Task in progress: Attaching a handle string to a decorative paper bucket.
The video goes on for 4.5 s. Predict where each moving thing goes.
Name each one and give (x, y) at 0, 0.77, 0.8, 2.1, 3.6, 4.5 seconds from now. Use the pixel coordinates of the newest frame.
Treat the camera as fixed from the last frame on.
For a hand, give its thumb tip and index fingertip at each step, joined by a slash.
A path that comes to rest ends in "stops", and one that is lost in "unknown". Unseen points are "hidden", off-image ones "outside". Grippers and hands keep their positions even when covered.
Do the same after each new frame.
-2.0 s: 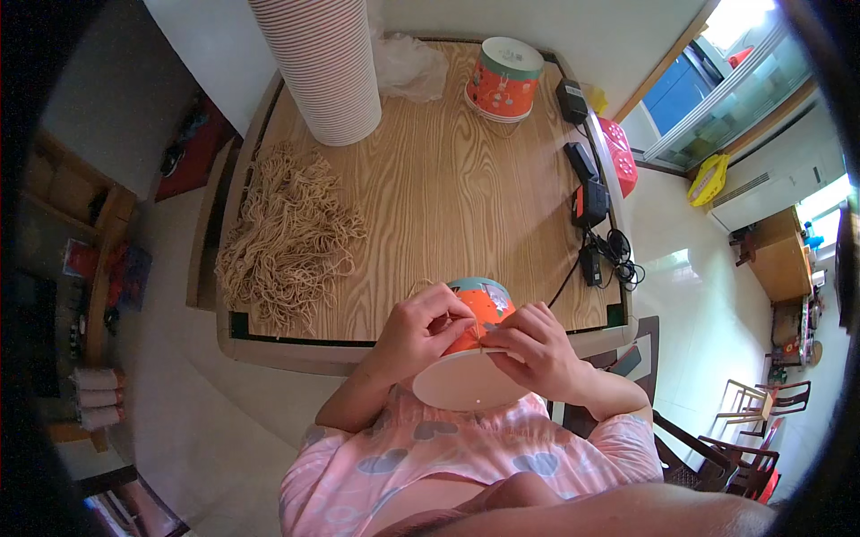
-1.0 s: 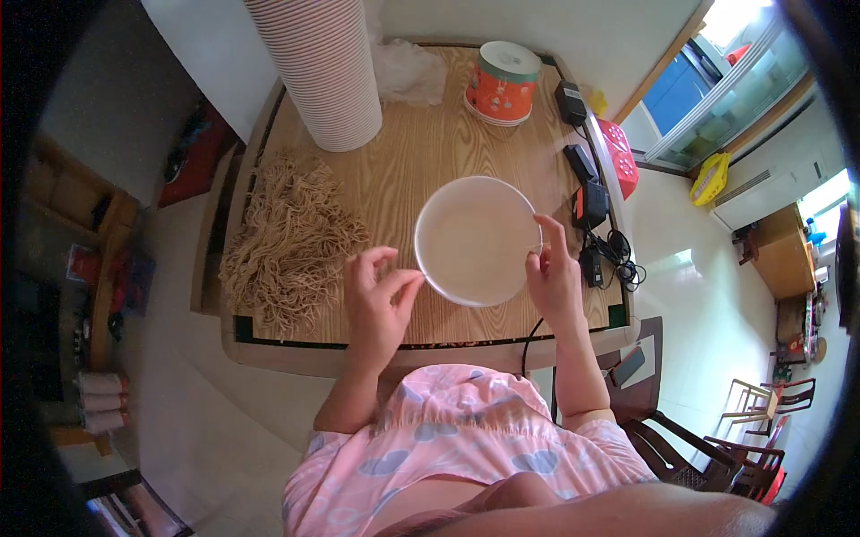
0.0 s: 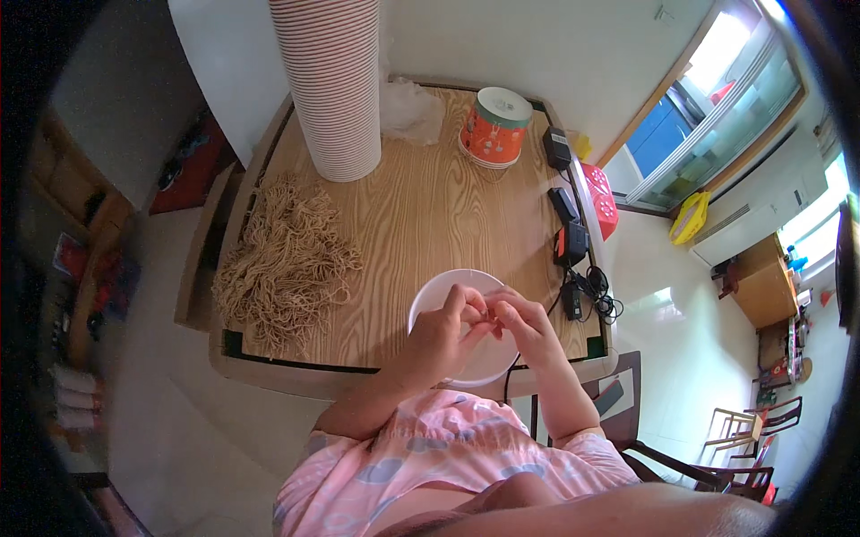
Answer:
tan twine handle string: (484, 324) (496, 310) (496, 310) (489, 291) (442, 346) (443, 347)
left hand: (489, 326)/(475, 307) (458, 336)/(456, 302) (457, 337)/(456, 302) (481, 281)/(480, 258) (479, 288)/(475, 287) (480, 285)/(475, 285)
right hand: (490, 312)/(482, 315) (570, 262)/(567, 267) (573, 262)/(569, 266) (487, 306)/(494, 275) (505, 276)/(495, 279) (501, 277)/(493, 281)

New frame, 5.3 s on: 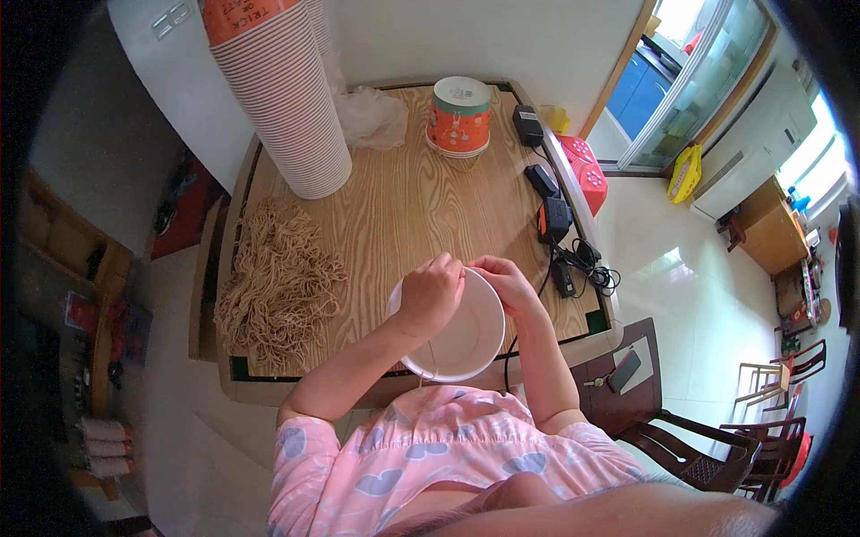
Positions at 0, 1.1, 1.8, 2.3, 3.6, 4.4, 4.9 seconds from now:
orange paper bucket with white interior: (449, 325) (445, 334) (467, 334) (455, 332) (456, 347) (454, 340) (460, 340)
tan twine handle string: (434, 345) (423, 324) (435, 313) (424, 301) (449, 341) (448, 333) (451, 333)
left hand: (461, 276)/(455, 277) (455, 282)/(449, 274) (444, 271)/(437, 263) (445, 260)/(448, 265) (452, 274)/(454, 278) stops
right hand: (472, 266)/(464, 270) (471, 246)/(470, 247) (446, 253)/(448, 252) (447, 292)/(442, 273) (465, 292)/(461, 273) (462, 264)/(460, 257) (464, 277)/(464, 270)

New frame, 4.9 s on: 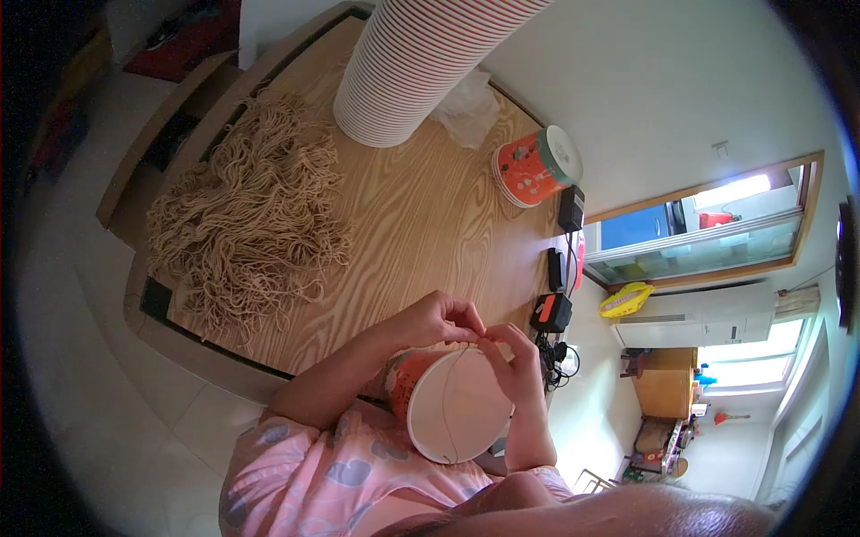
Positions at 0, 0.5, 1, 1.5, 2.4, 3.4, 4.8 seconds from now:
tan twine handle string: (445, 389) (446, 388) (447, 387) (458, 385) (460, 385) (451, 347) (464, 375)
left hand: (478, 339)/(480, 334) (477, 334)/(482, 318) (478, 329)/(482, 311) (500, 305)/(500, 302) (490, 316)/(506, 296) (495, 324)/(490, 326) (501, 317)/(498, 318)
right hand: (484, 343)/(486, 335) (482, 342)/(482, 337) (485, 338)/(489, 337) (490, 341)/(495, 333) (494, 334)/(500, 330) (498, 341)/(507, 334) (508, 336)/(518, 334)

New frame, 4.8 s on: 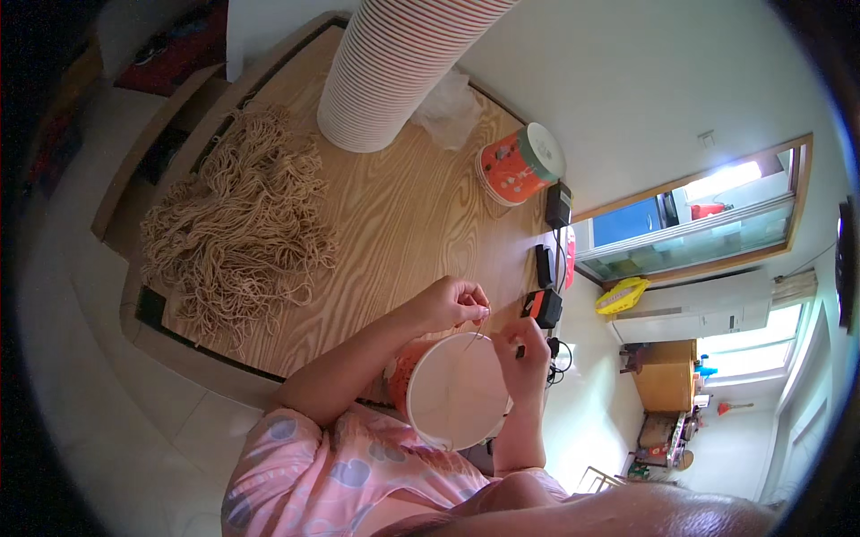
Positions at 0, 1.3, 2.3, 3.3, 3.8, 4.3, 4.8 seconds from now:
orange paper bucket with white interior: (449, 387) (449, 417) (448, 404) (450, 395) (454, 390) (456, 387) (460, 381)
tan twine handle string: (453, 372) (440, 373) (443, 389) (442, 386) (451, 381) (453, 380) (460, 374)
left hand: (488, 313)/(485, 313) (476, 333)/(473, 340) (485, 328)/(481, 329) (488, 328)/(485, 330) (490, 324)/(485, 326) stops
right hand: (495, 330)/(505, 328) (447, 383)/(443, 370) (471, 376)/(477, 348) (483, 342)/(483, 335) (496, 335)/(498, 330) (501, 330)/(501, 326) (497, 324)/(501, 322)

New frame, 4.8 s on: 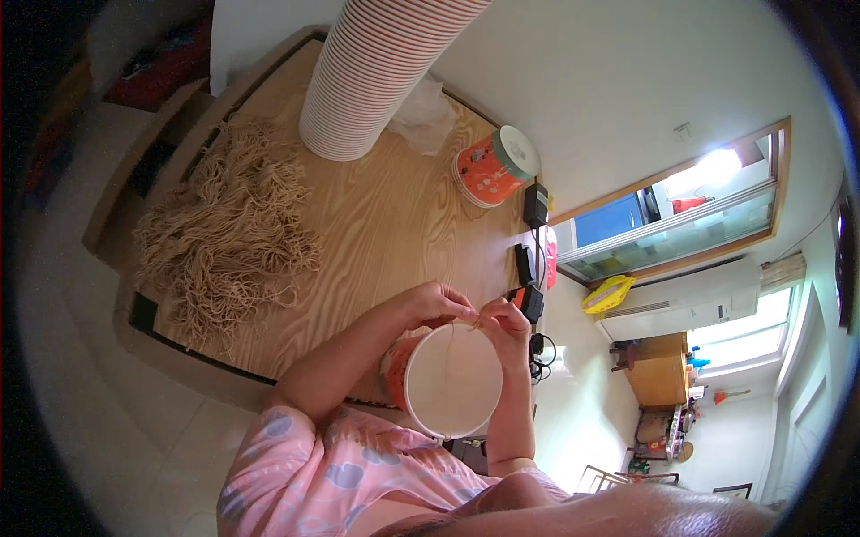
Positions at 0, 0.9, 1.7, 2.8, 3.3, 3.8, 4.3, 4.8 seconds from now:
left hand: (475, 315)/(473, 320) (475, 313)/(472, 315) (479, 306)/(476, 307) (474, 296)/(471, 299) (483, 309)/(482, 312) (480, 311)/(478, 314) stops
right hand: (479, 320)/(484, 318) (477, 328)/(478, 324) (482, 323)/(480, 318) (471, 342)/(471, 323) (474, 332)/(478, 325) (485, 326)/(487, 318) (487, 318)/(488, 314) (480, 324)/(484, 319)

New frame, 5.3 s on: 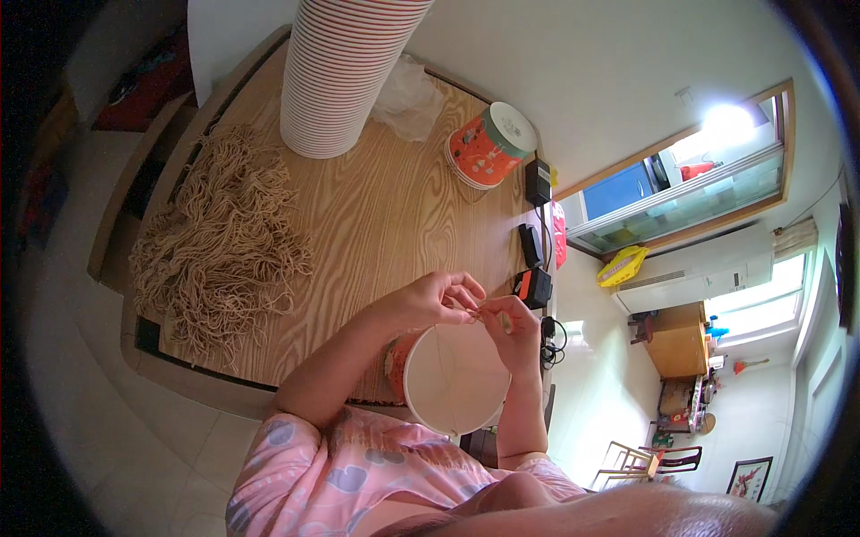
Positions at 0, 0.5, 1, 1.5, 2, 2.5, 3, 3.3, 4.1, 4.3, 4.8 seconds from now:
left hand: (473, 318)/(481, 299) (471, 313)/(474, 298) (473, 313)/(470, 289) (475, 316)/(462, 296) (477, 314)/(477, 306) (476, 304)/(473, 304) (477, 306)/(475, 307) (477, 312)/(474, 310) (478, 306)/(473, 304) (477, 310)/(472, 306) (476, 314)/(469, 311)

